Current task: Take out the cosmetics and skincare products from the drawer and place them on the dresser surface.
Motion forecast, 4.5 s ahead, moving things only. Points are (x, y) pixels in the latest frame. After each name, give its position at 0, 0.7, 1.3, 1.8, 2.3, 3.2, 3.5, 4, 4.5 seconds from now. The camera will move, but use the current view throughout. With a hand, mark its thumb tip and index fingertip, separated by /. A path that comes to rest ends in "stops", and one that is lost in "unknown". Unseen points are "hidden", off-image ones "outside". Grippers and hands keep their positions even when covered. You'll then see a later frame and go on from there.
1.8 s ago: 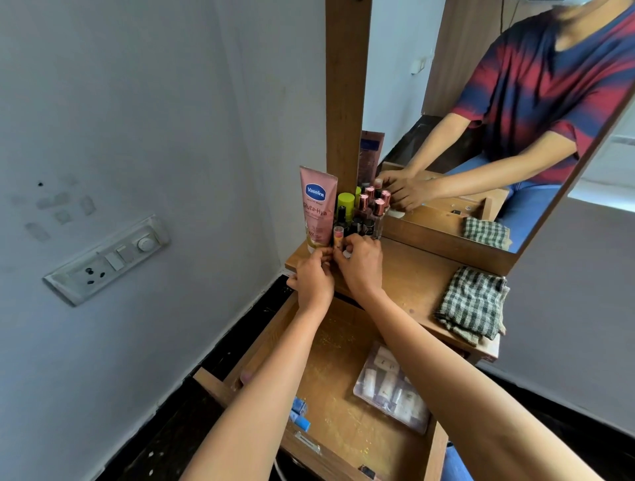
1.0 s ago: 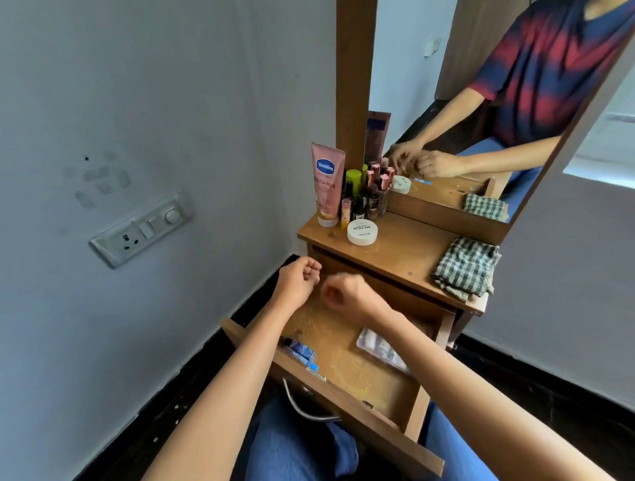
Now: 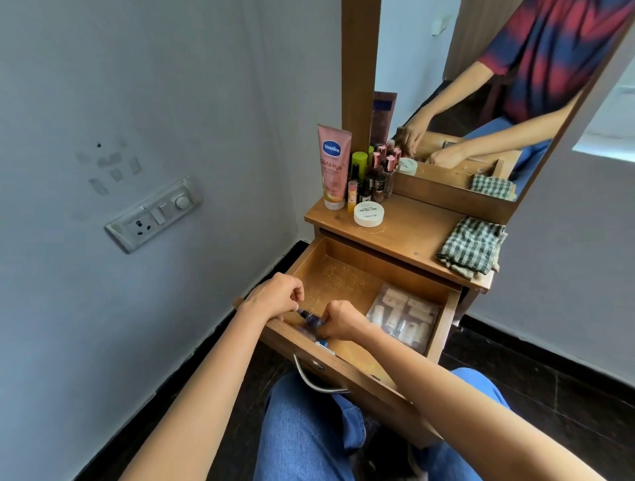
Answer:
small blue spray bottle: (311, 318) (359, 296) (363, 289) (355, 215) (344, 202) stops
lip balm with blue base: (321, 342) (314, 339) (325, 300) (324, 220) (333, 196) (337, 199) stops
pink lip balm with red base: (275, 308) (275, 308) (275, 308) (275, 308) (275, 308) (275, 308) (275, 308) (275, 308) (288, 304)
left hand: (296, 304)/(301, 300) (305, 330)/(303, 328) (316, 301)/(319, 287) (328, 216)/(322, 202) (337, 202)/(331, 188) (337, 213)/(335, 201) (335, 215)/(330, 201) (315, 276)/(314, 268) (287, 319)/(287, 302)
right hand: (315, 331)/(324, 326) (359, 312)/(367, 310) (366, 306)/(370, 302) (349, 229)/(357, 222) (344, 213)/(354, 205) (348, 210)/(355, 202) (350, 210)/(358, 201) (332, 304)/(333, 294) (366, 364)/(362, 356)

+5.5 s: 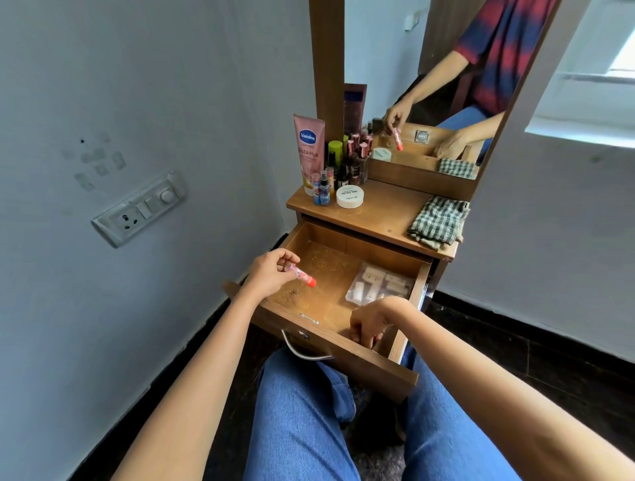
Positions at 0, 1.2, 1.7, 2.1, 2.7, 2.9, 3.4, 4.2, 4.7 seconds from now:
pink lip balm with red base: (302, 275) (294, 195) (300, 183) (308, 185) stops
clear plastic box: (379, 287) (379, 287) (379, 287) (379, 287) (379, 287) (379, 287) (381, 283) (346, 257) (370, 228)
left hand: (297, 273)/(298, 262) (291, 185)/(289, 178) (303, 186)/(299, 173) (308, 193)/(304, 183) (306, 204)/(295, 192) (329, 241)/(322, 234) (354, 288)/(344, 284) (331, 276)/(334, 271) (375, 248)/(368, 243)
right hand: (368, 347)/(362, 345) (331, 193)/(331, 187) (333, 196)/(337, 183) (333, 198)/(337, 183) (349, 207)/(356, 192) (355, 265)/(359, 250) (377, 295)/(372, 279) (356, 279)/(354, 269) (396, 244)/(386, 232)

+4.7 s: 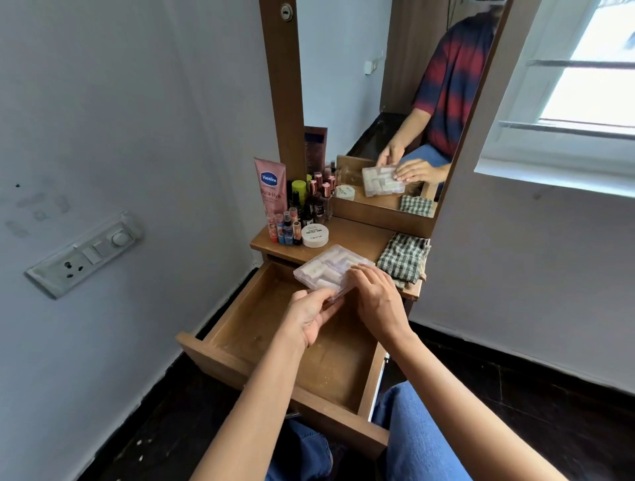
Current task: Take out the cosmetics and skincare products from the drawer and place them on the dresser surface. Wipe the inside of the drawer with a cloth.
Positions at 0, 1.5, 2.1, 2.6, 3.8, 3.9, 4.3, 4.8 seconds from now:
clear plastic box: (333, 272) (353, 239) stops
green checkered cloth: (404, 259) (408, 268) (391, 281) (351, 304) (358, 333) (361, 326) (349, 316) (365, 320)
left hand: (339, 292)/(333, 285) (366, 250)/(339, 260) (311, 279)/(295, 283) (256, 312)/(256, 303) (244, 309)/(245, 308) stops
right hand: (360, 287)/(351, 274) (399, 296)/(404, 256) (389, 311)/(387, 279) (361, 314)/(356, 301) (332, 356)/(364, 328) (333, 345)/(366, 320) (327, 335)/(347, 306) (343, 334)/(364, 321)

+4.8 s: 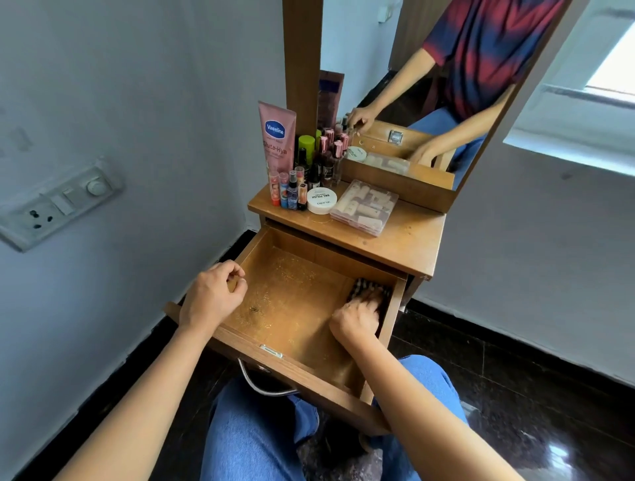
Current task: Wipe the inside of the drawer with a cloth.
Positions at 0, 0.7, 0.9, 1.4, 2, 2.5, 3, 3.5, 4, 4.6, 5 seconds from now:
green checkered cloth: (368, 296) (358, 319) (362, 301) (362, 296) (334, 286) (287, 266) (323, 285) (272, 260) (256, 280) (266, 281) (274, 260)
right hand: (345, 309)/(367, 296) (336, 329)/(361, 317) (345, 308)/(360, 299) (341, 302)/(364, 293) (329, 306)/(334, 274) (291, 282)/(285, 254) (329, 302)/(320, 274) (278, 276)/(268, 248) (257, 294)/(253, 270) (268, 294)/(254, 269) (276, 273)/(272, 246)

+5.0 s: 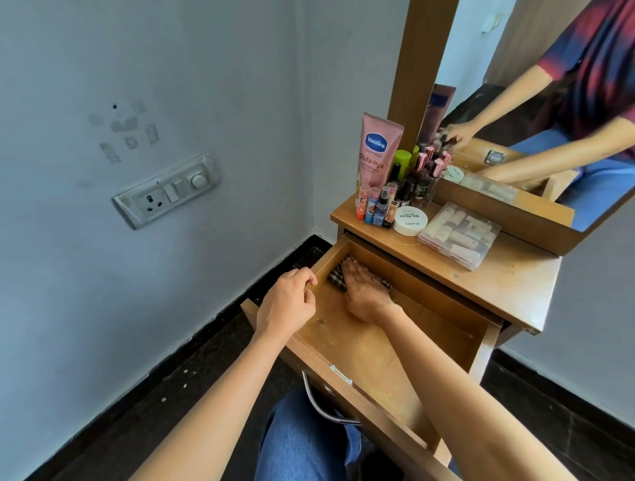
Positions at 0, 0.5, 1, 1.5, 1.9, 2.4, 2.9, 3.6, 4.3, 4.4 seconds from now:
green checkered cloth: (347, 275) (339, 309) (344, 277) (318, 324) (350, 280) (313, 322) (342, 350) (314, 328) (324, 332) (319, 324)
left hand: (309, 288)/(313, 279) (310, 288)/(315, 281) (308, 289)/(313, 280) (303, 283)/(314, 281) (296, 284)/(311, 281) (294, 286)/(310, 280) stops
right hand: (348, 288)/(347, 260) (324, 322)/(321, 289) (345, 284)/(344, 262) (317, 332)/(304, 302) (352, 292)/(350, 267) (312, 334)/(291, 313) (349, 368)/(322, 346) (317, 343)/(291, 324) (335, 342)/(301, 335) (324, 333)/(294, 329)

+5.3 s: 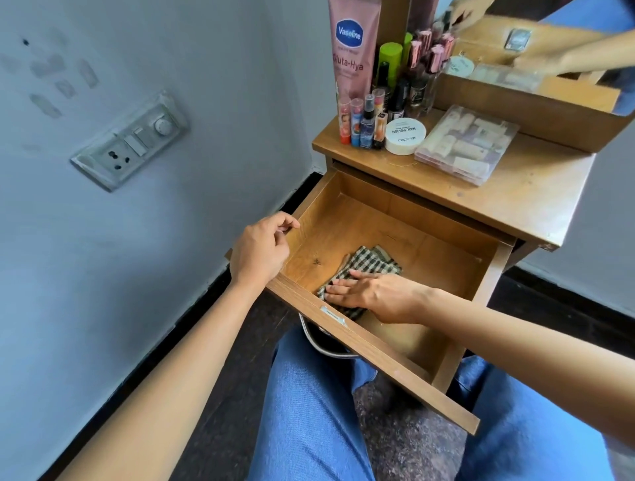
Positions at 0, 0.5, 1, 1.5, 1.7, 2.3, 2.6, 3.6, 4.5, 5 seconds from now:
green checkered cloth: (361, 276) (321, 250) (345, 265) (319, 245) (350, 216) (318, 245) (332, 256) (354, 273) (324, 255) (390, 293)
right hand: (369, 293)/(323, 291) (313, 282)/(281, 266) (354, 304)/(314, 291) (314, 276)/(282, 261) (340, 241)/(315, 222) (307, 278)/(277, 263) (331, 292)/(299, 281) (367, 305)/(321, 295) (329, 280)/(292, 272) (404, 324)/(352, 316)

